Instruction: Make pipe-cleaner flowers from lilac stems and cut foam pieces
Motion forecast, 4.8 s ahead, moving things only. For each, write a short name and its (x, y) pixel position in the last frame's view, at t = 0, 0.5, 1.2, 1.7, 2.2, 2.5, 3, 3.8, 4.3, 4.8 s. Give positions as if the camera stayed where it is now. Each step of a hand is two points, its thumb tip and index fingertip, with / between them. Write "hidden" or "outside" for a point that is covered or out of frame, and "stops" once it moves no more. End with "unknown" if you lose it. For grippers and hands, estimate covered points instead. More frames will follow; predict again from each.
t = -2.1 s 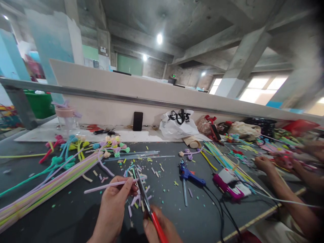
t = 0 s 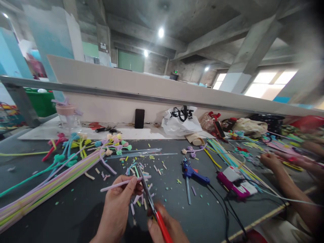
short lilac pipe cleaner: (122, 183) (124, 184) (122, 184) (122, 184) (127, 182) (128, 182) (127, 183) (127, 184) (125, 181) (130, 180)
right hand: (149, 221)/(148, 218) (148, 220)/(147, 217) (148, 215)/(149, 224) (148, 218)/(148, 225) unknown

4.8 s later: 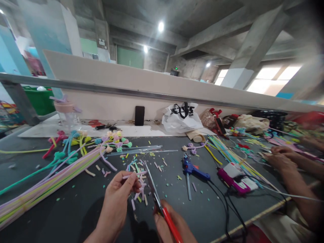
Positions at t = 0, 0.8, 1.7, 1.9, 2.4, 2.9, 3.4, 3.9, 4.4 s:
short lilac pipe cleaner: (130, 176) (131, 178) (130, 178) (130, 178) (131, 179) (132, 179) (133, 180) (134, 180) (143, 177)
left hand: (136, 174)/(136, 178) (138, 177)/(138, 181) (136, 175)/(136, 179) (137, 176)/(137, 180) (138, 177)/(138, 181) stops

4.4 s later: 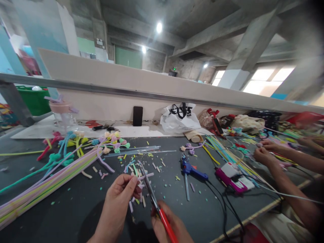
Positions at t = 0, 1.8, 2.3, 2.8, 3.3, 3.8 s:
red and yellow handled scissors: (158, 211) (157, 213) (159, 214) (159, 214) (157, 217) (156, 217)
right hand: (149, 214)/(150, 218) (151, 223)/(154, 226) (152, 220)/(156, 227) (154, 224)/(155, 226) (153, 229)/(151, 224) (153, 225)/(151, 225)

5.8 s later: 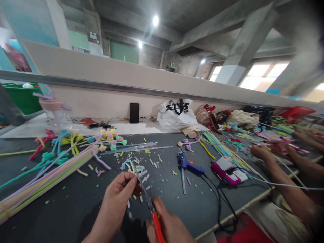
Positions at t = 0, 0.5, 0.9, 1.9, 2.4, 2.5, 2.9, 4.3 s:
red and yellow handled scissors: (153, 211) (153, 209) (152, 208) (153, 210) (153, 209) (153, 209) (166, 202) (163, 135)
left hand: (137, 178)/(138, 183) (137, 177)/(138, 183) (137, 176)/(138, 183) (139, 178)/(139, 185) (138, 178)/(138, 185) (139, 178)/(139, 185) (131, 173)/(130, 179) unknown

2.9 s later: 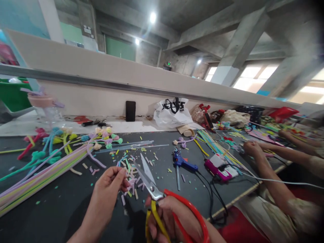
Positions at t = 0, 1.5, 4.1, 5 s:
red and yellow handled scissors: (160, 198) (160, 134) stops
right hand: (162, 201)/(151, 215) (154, 129)/(152, 122) (142, 144)/(142, 145) (149, 141)/(148, 144)

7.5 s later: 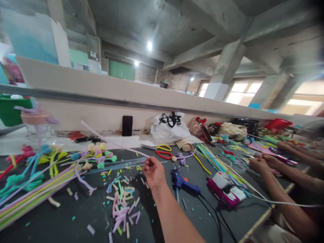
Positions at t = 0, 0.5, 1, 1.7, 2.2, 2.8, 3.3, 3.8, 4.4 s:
long lilac pipe cleaner: (114, 143) (107, 149) (109, 137) (129, 155) (120, 164) (134, 136) (107, 151) (109, 149) (116, 157)
right hand: (151, 157)/(150, 161) (146, 158)/(145, 160) (154, 156)/(153, 157) (143, 160)/(142, 161) (139, 161)/(136, 168) (137, 165)/(137, 169) (136, 168)/(134, 176) (135, 172)/(132, 174) (145, 160)/(143, 161)

